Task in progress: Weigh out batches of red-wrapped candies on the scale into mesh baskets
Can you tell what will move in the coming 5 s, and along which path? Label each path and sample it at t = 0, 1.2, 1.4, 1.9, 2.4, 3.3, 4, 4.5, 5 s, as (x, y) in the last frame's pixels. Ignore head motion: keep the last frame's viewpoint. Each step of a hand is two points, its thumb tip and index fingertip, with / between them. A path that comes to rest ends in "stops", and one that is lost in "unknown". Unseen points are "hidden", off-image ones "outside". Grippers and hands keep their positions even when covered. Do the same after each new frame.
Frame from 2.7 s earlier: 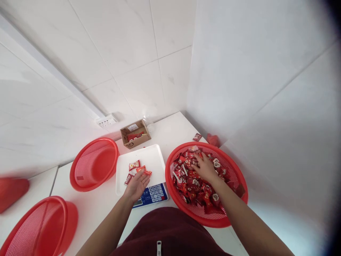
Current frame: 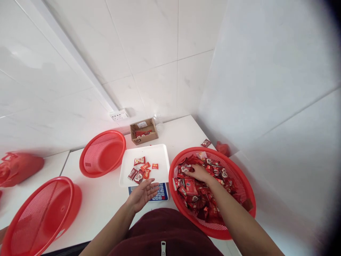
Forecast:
white patterned candy packet: hidden (164, 188) (147, 193) (136, 186) (133, 189) (129, 203) (158, 174) (157, 171) (157, 171)
left hand: (151, 179)/(154, 179) (147, 191)/(153, 189) (142, 191)/(148, 190) (124, 187)/(128, 186) (121, 190)/(126, 188) (120, 204)/(128, 206) (126, 193)/(129, 191) (138, 189)/(143, 179) (134, 179)/(137, 169)
right hand: (185, 172)/(188, 168) (167, 185)/(167, 181) (148, 189)/(149, 184) (182, 185)/(180, 184) (199, 189)/(194, 185) (122, 201)/(125, 208) (150, 184)/(151, 184) (144, 188)/(143, 179) (150, 174)/(150, 165)

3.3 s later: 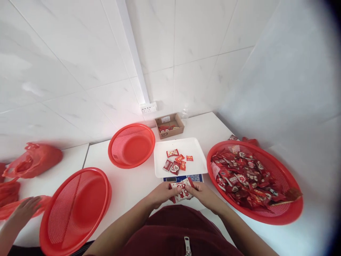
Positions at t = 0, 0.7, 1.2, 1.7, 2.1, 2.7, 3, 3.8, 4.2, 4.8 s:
white patterned candy packet: (182, 190) (199, 164) (197, 162) stops
dark red candy with white lettering: (168, 165) (168, 165) (168, 164) (168, 164) (168, 163) (176, 165) (179, 167) (183, 171) (181, 176) (178, 181)
left hand: (183, 189)/(183, 192) (174, 181)/(173, 180) (179, 179)/(180, 169) (172, 169)/(172, 159) (168, 169)/(171, 162) (177, 172)/(178, 163) (182, 170)/(180, 168) (183, 171)/(180, 167) (180, 173)/(178, 185) (174, 176)/(174, 188)
right hand: (184, 186)/(182, 193) (198, 172)/(196, 173) (185, 177)/(179, 170) (188, 165)/(185, 156) (190, 167)/(185, 158) (180, 165)/(178, 165) (182, 163)/(184, 171) (191, 162)/(183, 170) (181, 172)/(187, 183) (179, 176)/(182, 188)

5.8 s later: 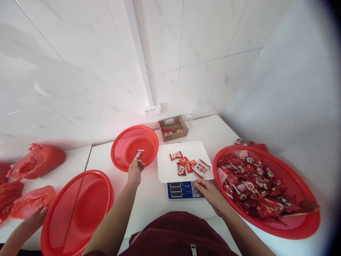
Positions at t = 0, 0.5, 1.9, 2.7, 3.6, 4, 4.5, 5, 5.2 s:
white patterned candy packet: (201, 168) (201, 168) (194, 160) hidden (131, 147) (127, 152) stops
dark red candy with white lettering: (139, 154) (136, 164) (136, 164) (136, 164) (136, 164) hidden hidden hidden hidden
small orange-red candies: (187, 164) (187, 164) (183, 162) (169, 182) (129, 150) (140, 155) stops
left hand: (137, 156)/(140, 160) (185, 178)/(182, 159) (156, 160)/(152, 152) (166, 165)/(177, 172) (121, 146)/(131, 146) (137, 154)/(144, 154) (175, 170)/(178, 168) (200, 175)/(200, 174) (203, 178)/(203, 176)
right hand: (194, 183)/(192, 185) (196, 178)/(193, 167) (185, 168)/(181, 161) (169, 182)/(165, 177) (184, 196)/(183, 183) (225, 194)/(229, 183) (249, 192)/(248, 182) (262, 171)/(263, 164) (250, 175)/(248, 167)

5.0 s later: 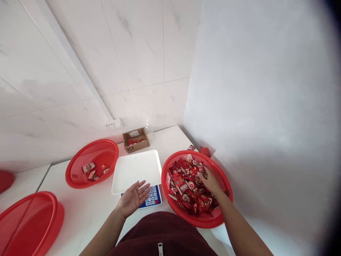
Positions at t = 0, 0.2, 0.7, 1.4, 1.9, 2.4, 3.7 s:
red candy packet with gold lettering: hidden hidden hidden (171, 179) (155, 183) (139, 173) (135, 170)
red candy packet with gold dots: hidden hidden hidden (170, 190) (151, 197) (119, 199) (116, 179)
red candy packet with white emblem: hidden hidden hidden hidden hidden (144, 188) (131, 184)
left hand: (140, 182)/(145, 181) (144, 184)/(147, 183) (155, 181)/(158, 181) (167, 172)/(171, 175) (149, 177)/(155, 182) (124, 196)/(124, 190) (125, 198)/(129, 194)
right hand: (198, 172)/(202, 166) (192, 177)/(193, 170) (207, 165)/(205, 165) (180, 171)/(175, 169) (158, 184)/(162, 190) (143, 177)/(144, 179) (130, 188)/(141, 176)

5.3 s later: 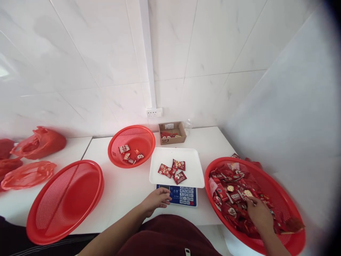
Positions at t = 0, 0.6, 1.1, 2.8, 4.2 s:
wide red mesh basket: (65, 202) (65, 202) (65, 202) (65, 202) (84, 197)
red and pink candy packet: (247, 196) (178, 189) (178, 181) (177, 177) (177, 177)
left hand: (172, 195)/(170, 194) (180, 192)/(178, 192) (173, 184)/(170, 181) (118, 174)/(128, 162) (115, 176)/(125, 161)
right hand: (248, 197)/(245, 198) (178, 187)/(180, 190) (182, 181)/(184, 187) (242, 190)/(246, 185) (222, 190)/(222, 185)

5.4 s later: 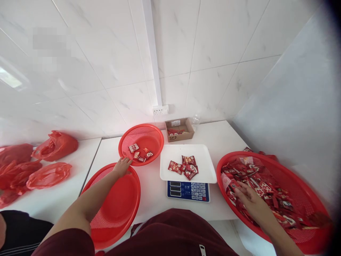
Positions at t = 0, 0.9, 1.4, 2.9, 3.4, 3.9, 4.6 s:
small red mesh basket: (141, 144) (135, 147) (95, 154) (90, 161) stops
wide red mesh basket: (110, 203) (133, 176) stops
red candy packet with gold dots: (175, 167) (175, 167) (175, 167) (173, 165) (160, 169) (149, 173) (148, 172)
left hand: (130, 172)/(133, 162) (126, 174)/(129, 165) (109, 168)/(104, 163) (171, 166)/(173, 163) unknown
right hand: (236, 187)/(235, 181) (235, 189)/(234, 182) (234, 189)/(233, 183) (191, 179)/(187, 171) (192, 179)/(187, 171) (191, 179)/(187, 172) (194, 174)/(188, 172)

